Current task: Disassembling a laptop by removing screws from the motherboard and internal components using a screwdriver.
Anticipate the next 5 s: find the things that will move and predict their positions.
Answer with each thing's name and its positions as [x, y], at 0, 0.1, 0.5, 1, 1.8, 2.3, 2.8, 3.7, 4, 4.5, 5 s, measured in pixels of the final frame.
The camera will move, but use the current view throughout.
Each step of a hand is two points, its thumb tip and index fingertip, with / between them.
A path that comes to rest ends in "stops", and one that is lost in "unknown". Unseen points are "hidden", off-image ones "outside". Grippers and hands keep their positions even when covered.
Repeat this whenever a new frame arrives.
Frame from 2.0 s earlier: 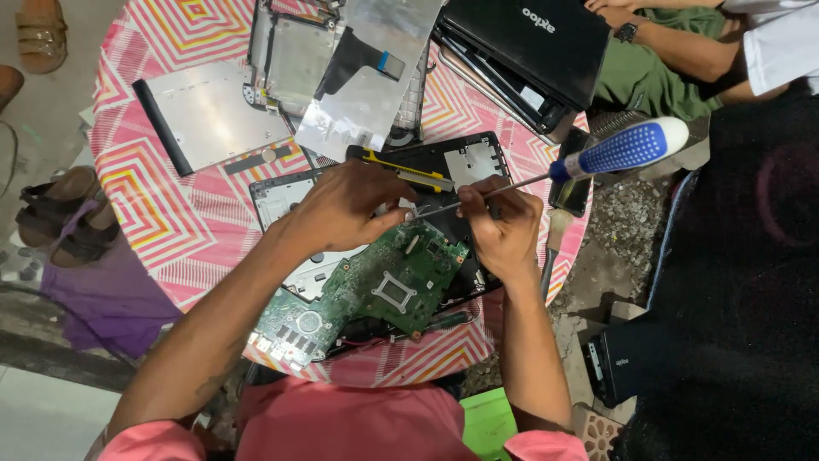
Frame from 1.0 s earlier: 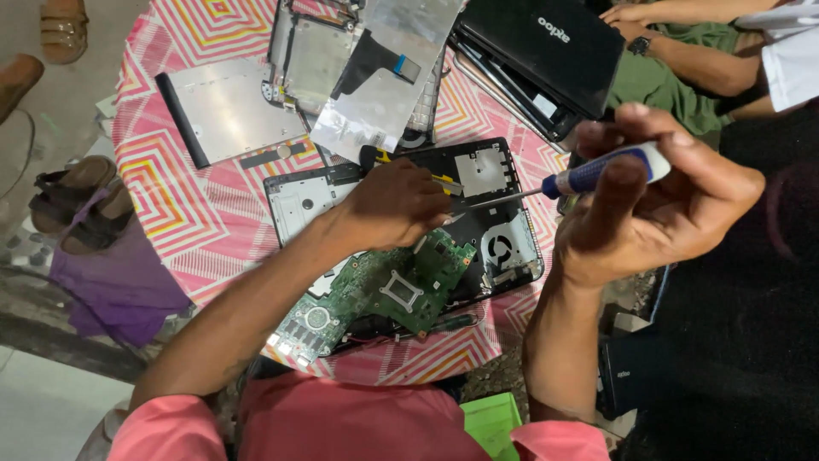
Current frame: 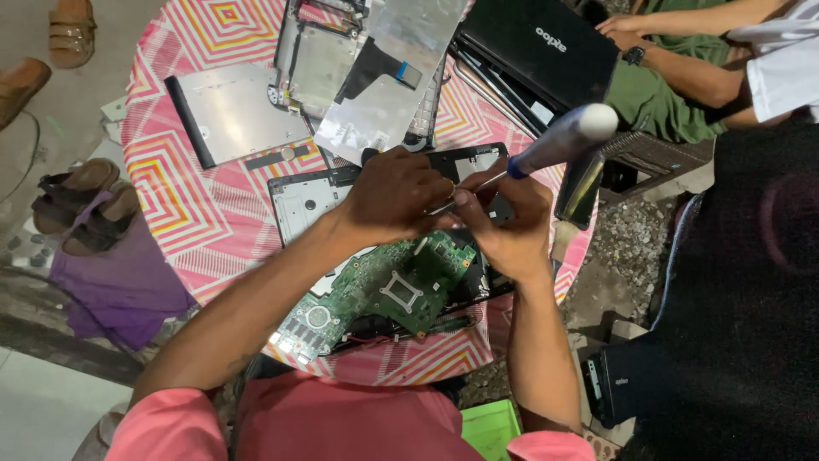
long screwdriver with blue and white handle: [514, 168] [527, 172] [518, 163] [657, 172] [609, 179] [557, 174] [552, 169] [559, 166] [524, 149] [514, 153] [516, 171]
left hand: [459, 218]/[431, 205] [459, 220]/[438, 207] [459, 222]/[435, 206] [399, 232]/[402, 204] [403, 231]/[398, 227] [382, 258]/[386, 227] [385, 256]/[386, 226] [382, 253]/[386, 227] [405, 197]/[406, 161] [501, 178]/[478, 169] [473, 199]/[470, 186]
right hand: [454, 194]/[455, 194] [450, 195]/[452, 194] [456, 190]/[457, 192] [565, 182]/[536, 188] [543, 188]/[521, 198] [488, 182]/[474, 191] [488, 180]/[472, 192] [485, 179]/[472, 192] [448, 170]/[448, 183] [621, 158]/[672, 89] [621, 139]/[604, 127]

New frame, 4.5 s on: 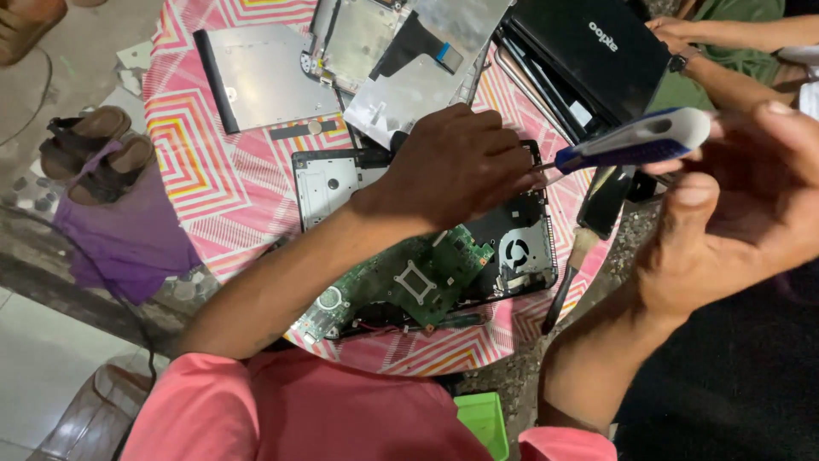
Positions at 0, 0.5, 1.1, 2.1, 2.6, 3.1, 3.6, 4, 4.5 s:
long screwdriver with blue and white handle: [569, 160] [567, 178] [556, 146] [578, 155] [680, 171] [655, 179] [566, 232] [511, 211] [511, 211]
left hand: [544, 182]/[519, 170] [508, 200]/[508, 186] [490, 188]/[474, 172] [451, 185]/[444, 175] [420, 224]/[410, 215] [445, 235]/[417, 230] [397, 266]/[389, 256] [394, 263]/[382, 218] [410, 278]/[384, 241]
right hand: [699, 184]/[768, 114] [698, 161]/[678, 145] [496, 157]/[499, 159] [522, 164]/[505, 179] [609, 179]/[566, 188] [609, 184]/[572, 193] [582, 235]/[568, 228] [526, 241]/[503, 219] [493, 268]/[502, 249]

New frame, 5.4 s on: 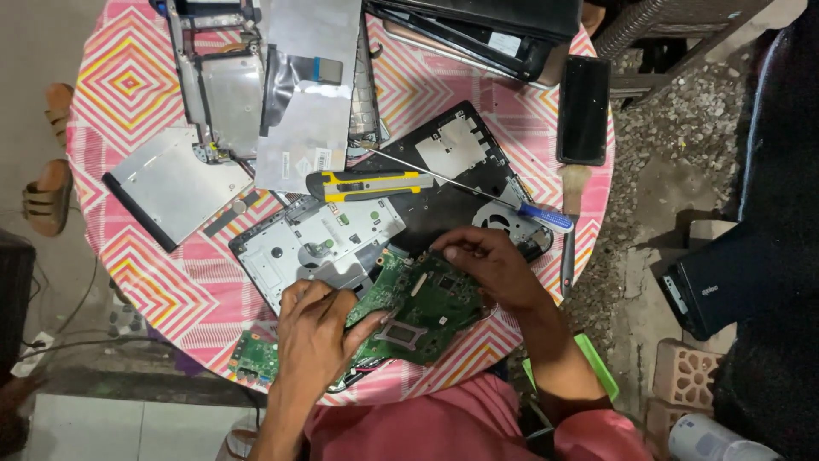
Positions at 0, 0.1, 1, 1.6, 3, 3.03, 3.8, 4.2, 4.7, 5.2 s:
green laptop motherboard: [376, 312] [372, 314] [296, 315] [298, 308] [277, 316] [278, 316] [279, 307] [280, 308] [307, 315] [317, 289]
left hand: [386, 318]/[345, 313] [381, 318]/[343, 310] [314, 320]/[285, 323] [382, 397]/[366, 371] [352, 406]/[340, 369] [349, 400]/[342, 368] [350, 372]/[353, 364] [355, 374]/[350, 358] [323, 353]/[301, 323] [361, 308]/[344, 269]
right hand: [444, 252]/[434, 250] [443, 253]/[433, 253] [418, 330]/[406, 331] [414, 337]/[407, 331] [391, 350]/[396, 339] [393, 348]/[398, 338] [399, 326]/[378, 334] [402, 324]/[383, 318] [419, 260]/[418, 256] [395, 258]/[390, 230]

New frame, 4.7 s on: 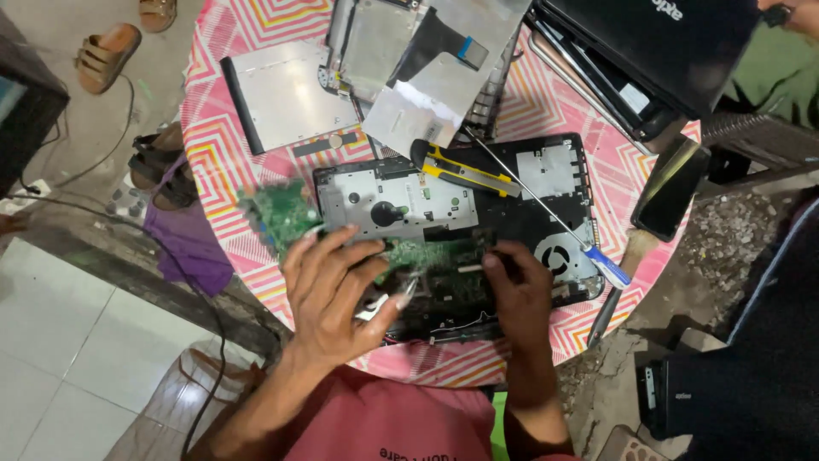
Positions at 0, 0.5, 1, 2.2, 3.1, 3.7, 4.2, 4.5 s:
long screwdriver with blue and white handle: [548, 210] [548, 210] [548, 210] [541, 268] [500, 279] [504, 293] [474, 307] [552, 341]
green laptop motherboard: [374, 262] [379, 245] [377, 233] [388, 229] [375, 236] stops
small grey laptop cooling fan: hidden hidden hidden [479, 188] [445, 188] [298, 103] [291, 98] [291, 98]
left hand: [408, 302]/[390, 266] [425, 276]/[425, 235] [437, 273]/[436, 235] [426, 298]/[427, 255] [476, 236]/[460, 131] [342, 128]/[298, 67] [416, 163]/[449, 158] [404, 198]/[409, 235]
right hand: [492, 255]/[488, 251] [469, 244]/[475, 216] [475, 239]/[477, 225] [543, 283]/[540, 272] [511, 292]/[496, 276] [512, 317]/[501, 321] [497, 337]/[485, 343] [541, 340]/[534, 329]

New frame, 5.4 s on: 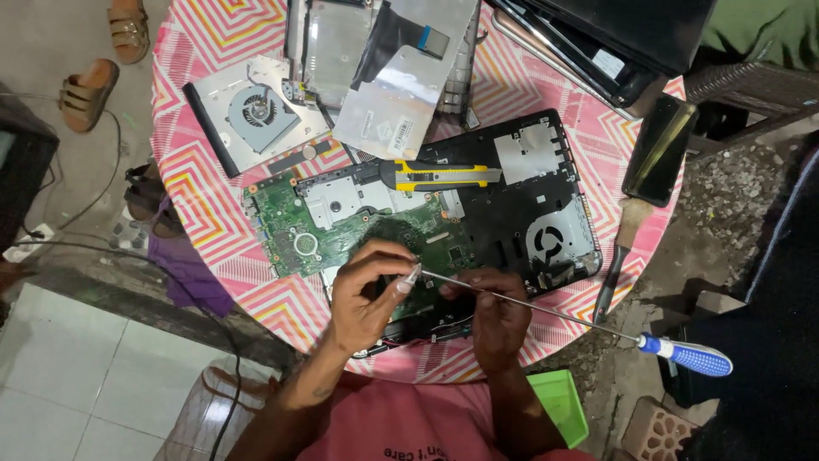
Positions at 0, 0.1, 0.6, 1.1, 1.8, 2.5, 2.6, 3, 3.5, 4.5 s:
long screwdriver with blue and white handle: [578, 321] [584, 324] [603, 336] [611, 333] [551, 275] [567, 349] [542, 367] [519, 373] [524, 305] [534, 276]
left hand: [408, 278]/[416, 271] [416, 279]/[418, 272] [429, 302]/[432, 298] [427, 296]/[429, 292] [391, 284]/[400, 264] [415, 262]/[413, 257] [411, 261]/[412, 260] [388, 270]/[387, 267] [378, 271]/[382, 274] [431, 282]/[423, 273]
right hand: [492, 294]/[477, 288] [492, 296]/[476, 291] [494, 316]/[485, 309] [488, 309]/[479, 301] [496, 276]/[484, 271] [483, 299]/[481, 286] [471, 311]/[468, 298] [455, 323]/[451, 311] [468, 293]/[459, 282] [477, 271]/[465, 269]

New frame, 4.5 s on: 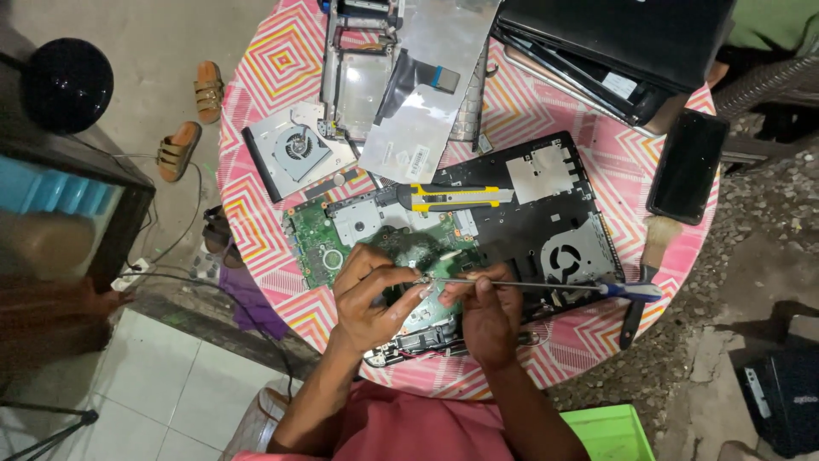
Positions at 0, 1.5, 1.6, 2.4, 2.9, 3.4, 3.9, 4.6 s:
long screwdriver with blue and white handle: [544, 286] [592, 343] [591, 349] [599, 365] [588, 338] [590, 329] [616, 316] [602, 289]
left hand: [426, 284]/[420, 276] [364, 292]/[353, 281] [368, 292]/[358, 283] [381, 280]/[371, 260] [386, 286]/[382, 269] [411, 294]/[397, 280] [432, 305]/[427, 287] [435, 303]/[437, 292]
right hand: [487, 280]/[476, 279] [483, 327]/[478, 323] [480, 331]/[473, 323] [483, 331]/[476, 322] [489, 319]/[479, 314] [491, 310]/[478, 307] [482, 310]/[474, 316] [493, 301]/[483, 308]

